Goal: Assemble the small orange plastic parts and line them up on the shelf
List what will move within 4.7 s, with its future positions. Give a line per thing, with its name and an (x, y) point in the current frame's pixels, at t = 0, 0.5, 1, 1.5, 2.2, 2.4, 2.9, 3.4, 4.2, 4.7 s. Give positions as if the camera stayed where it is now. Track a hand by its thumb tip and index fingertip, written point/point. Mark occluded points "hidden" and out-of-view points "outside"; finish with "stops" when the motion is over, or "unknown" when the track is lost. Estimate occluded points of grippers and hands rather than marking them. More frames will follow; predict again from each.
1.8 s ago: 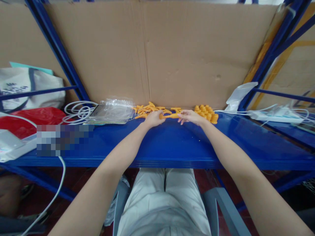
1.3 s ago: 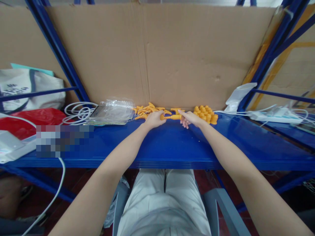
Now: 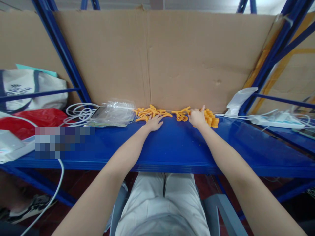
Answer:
orange corkscrew with fitted sleeve: (187, 111) (185, 115) (185, 116) (184, 116) (185, 117) (185, 117) (185, 117) (185, 117) hidden hidden
orange T-handle corkscrew: hidden hidden (166, 118) (167, 120) (166, 120) (166, 121) (169, 121) (171, 123) (165, 128) (162, 128)
orange flared plastic sleeve: hidden hidden hidden hidden hidden hidden (196, 119) (196, 118) (181, 123) (181, 121)
left hand: (161, 122)/(163, 117) (163, 122)/(162, 123) (162, 122)/(163, 124) (160, 121)/(162, 121) (159, 121)/(159, 120) (159, 121)/(158, 120) (164, 123)/(163, 124) (163, 124)/(169, 123) (169, 128)/(164, 126) (164, 129)/(157, 131)
right hand: (190, 114)/(189, 113) (188, 117)/(187, 118) (189, 119)/(186, 119) (188, 117)/(185, 117) (193, 114)/(190, 114) (194, 113)/(191, 114) (195, 116)/(195, 117) (196, 114)/(194, 115) (182, 122)/(181, 121) (183, 123)/(178, 120)

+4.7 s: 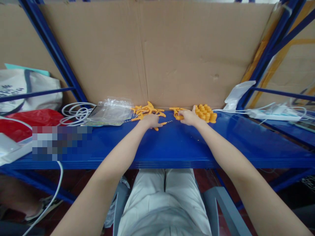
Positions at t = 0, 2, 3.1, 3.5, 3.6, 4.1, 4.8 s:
orange T-handle corkscrew: (161, 125) (164, 119) stops
left hand: (162, 126)/(156, 128) (163, 121)/(164, 118) (162, 119)/(162, 117) stops
right hand: (182, 119)/(177, 117) (175, 118)/(171, 117) (176, 118)/(171, 112) (177, 114)/(177, 113) (177, 113)/(177, 114) (175, 118)/(176, 116) (174, 113)/(177, 118)

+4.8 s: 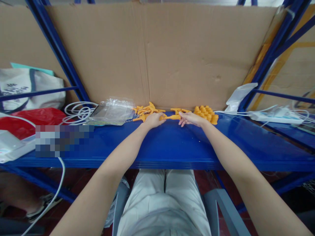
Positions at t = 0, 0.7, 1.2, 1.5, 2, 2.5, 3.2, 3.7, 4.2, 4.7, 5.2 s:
orange T-handle corkscrew: (163, 118) (163, 118) (163, 118) (164, 117) (164, 118) (173, 108) (190, 101) (179, 102) (176, 105) (176, 108) (176, 108)
orange flared plastic sleeve: (175, 117) (175, 117) (175, 118) (175, 117) (174, 119) (177, 114) (187, 111) (177, 112) (173, 114) stops
orange T-handle corkscrew: hidden hidden hidden hidden hidden (162, 115) (161, 117) (162, 122) stops
left hand: (165, 120)/(164, 116) (166, 119)/(164, 117) (166, 119)/(164, 116) (166, 119)/(164, 117) (165, 120)/(165, 117) (165, 116)/(166, 108) (160, 120)/(162, 120) (164, 122)/(166, 125) (165, 122)/(167, 124) (165, 122)/(166, 125) (161, 119)/(165, 117)
right hand: (176, 113)/(178, 119) (175, 115)/(177, 120) (175, 116)/(179, 121) (175, 112)/(180, 121) (173, 117)/(172, 116) (176, 118)/(170, 116) (186, 111)/(183, 107) (175, 107)/(172, 108) (170, 110)/(171, 109) (184, 107)/(183, 105) (192, 117)/(197, 116)

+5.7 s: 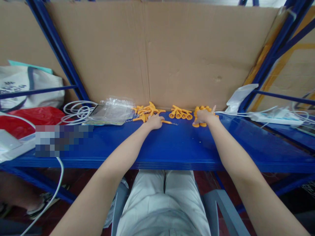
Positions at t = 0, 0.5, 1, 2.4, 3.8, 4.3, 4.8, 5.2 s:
orange T-handle corkscrew: (165, 122) (165, 121) (164, 118) (165, 117) stops
orange flared plastic sleeve: (196, 123) (190, 121) (187, 118) (179, 117) (177, 116) stops
left hand: (160, 121)/(164, 120) (162, 123)/(164, 122) (161, 122)/(164, 119) (163, 119)/(165, 116) (162, 117)/(163, 112) stops
right hand: (193, 122)/(196, 116) (188, 125)/(188, 121) (187, 122)/(184, 119) (179, 119)/(173, 116) (178, 110)/(176, 115) (176, 117)/(178, 115) (178, 109)/(180, 120) (176, 118)/(178, 117)

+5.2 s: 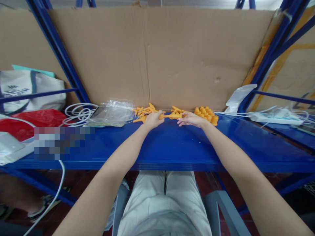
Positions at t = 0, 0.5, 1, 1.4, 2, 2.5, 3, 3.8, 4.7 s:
orange T-handle corkscrew: (163, 117) (163, 117) (163, 117) (163, 117) (163, 117) (163, 117) (163, 116) (181, 101) (188, 110)
orange flared plastic sleeve: (176, 117) (175, 117) (175, 117) (175, 117) (175, 117) (175, 116) (174, 116) (191, 104) (194, 115)
orange T-handle corkscrew: hidden hidden hidden hidden hidden hidden (152, 108) (152, 108) (156, 113)
left hand: (162, 118)/(163, 114) (162, 118)/(163, 115) (162, 118)/(163, 114) (163, 118)/(164, 114) (163, 118)/(164, 115) (163, 118)/(164, 114) (161, 118)/(163, 114) (156, 119)/(156, 112) (151, 118)/(154, 115)
right hand: (176, 119)/(177, 118) (176, 112)/(177, 119) (177, 111)/(178, 120) (177, 113)/(179, 119) (177, 114)/(178, 121) (177, 109)/(180, 120) (177, 117)/(176, 113) (190, 107)/(191, 103) (195, 115)/(191, 116)

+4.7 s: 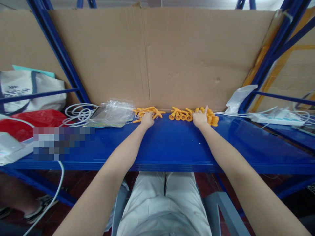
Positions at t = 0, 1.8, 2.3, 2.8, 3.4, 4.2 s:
orange T-handle corkscrew: (157, 113) (164, 120) (166, 122) (164, 122) (168, 125) (168, 125)
orange flared plastic sleeve: hidden hidden (196, 125) (188, 122) (188, 120) (186, 123)
left hand: (151, 119)/(154, 116) (164, 116)/(163, 117) (167, 122)/(166, 122) (166, 120)/(163, 122) (166, 126)/(165, 127) (167, 127)/(165, 127)

